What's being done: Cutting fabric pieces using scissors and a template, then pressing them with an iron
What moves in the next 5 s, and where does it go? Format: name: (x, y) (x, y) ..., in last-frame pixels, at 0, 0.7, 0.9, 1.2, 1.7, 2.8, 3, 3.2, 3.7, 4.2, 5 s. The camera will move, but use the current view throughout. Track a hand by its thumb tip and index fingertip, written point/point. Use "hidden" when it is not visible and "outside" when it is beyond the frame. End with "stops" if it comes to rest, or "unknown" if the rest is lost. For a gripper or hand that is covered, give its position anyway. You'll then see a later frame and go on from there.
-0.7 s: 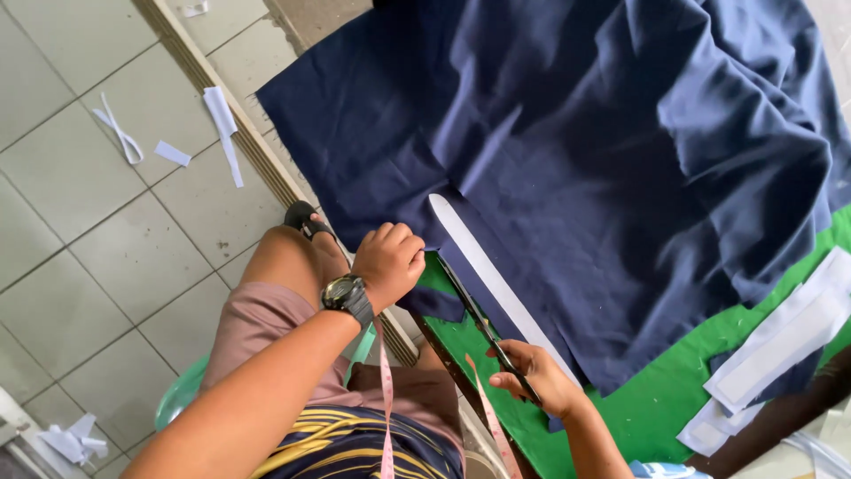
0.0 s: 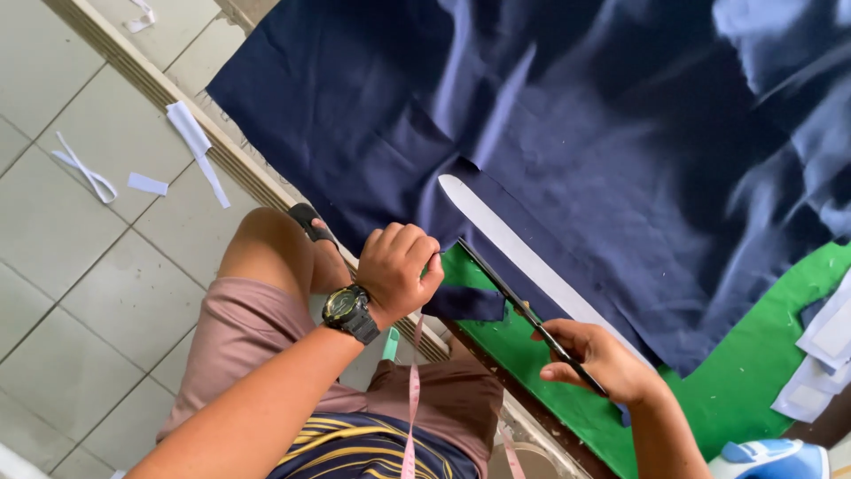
black tailor's scissors: (528, 314) (522, 304) (524, 309) (516, 306) (514, 312) (486, 299) (480, 289) (477, 286) (473, 275) (451, 277) (389, 248)
large navy blue fabric: (558, 146) (550, 147) (549, 155) (550, 155) (550, 156) (557, 155) (560, 151) (560, 148) (561, 148) (564, 134) (557, 114)
left hand: (433, 257)/(432, 254) (425, 261)/(425, 259) (431, 261)/(428, 254) (428, 259)/(425, 259) (430, 262)/(425, 254) (424, 266)/(423, 270) (425, 267)/(423, 269) (425, 267)/(423, 268) (424, 266)/(422, 269) (411, 271)/(410, 271) (351, 213)/(367, 209)
right hand: (538, 372)/(534, 348) (533, 370)/(527, 331) (534, 379)/(530, 338) (525, 374)/(522, 334) (506, 376)/(528, 330) (480, 360)/(493, 325) (468, 356)/(483, 317) (465, 351)/(474, 313) (470, 333)/(475, 306) (432, 322)/(443, 299) (345, 281)/(367, 277)

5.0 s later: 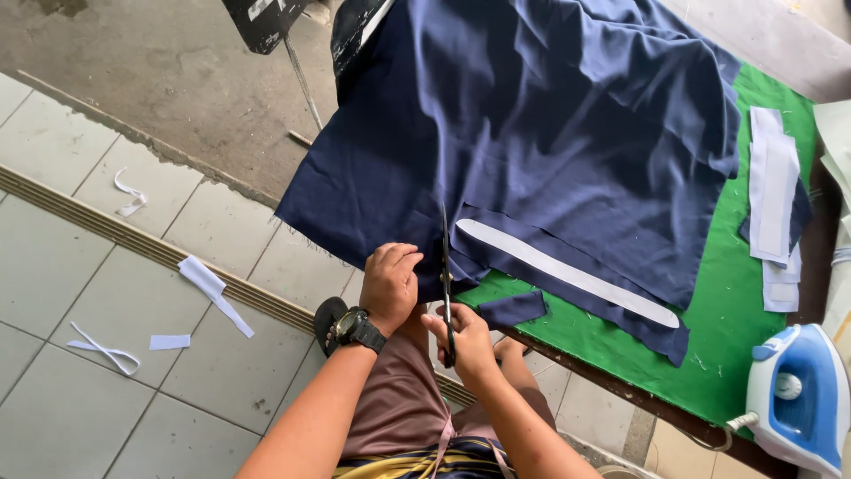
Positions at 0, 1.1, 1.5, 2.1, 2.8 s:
black tailor's scissors: (447, 281) (535, 261) (546, 239) (521, 218) (544, 237)
large navy blue fabric: (532, 146) (544, 139) (555, 137) (557, 138) (569, 134)
left hand: (410, 265)/(422, 256) (456, 238)/(451, 247) (450, 237)/(452, 239) (453, 243)/(451, 248) (461, 254)/(453, 257)
right hand: (424, 317)/(435, 312) (549, 306)/(545, 287) (572, 274)/(559, 259) (547, 254)/(548, 244) (564, 276)/(557, 263)

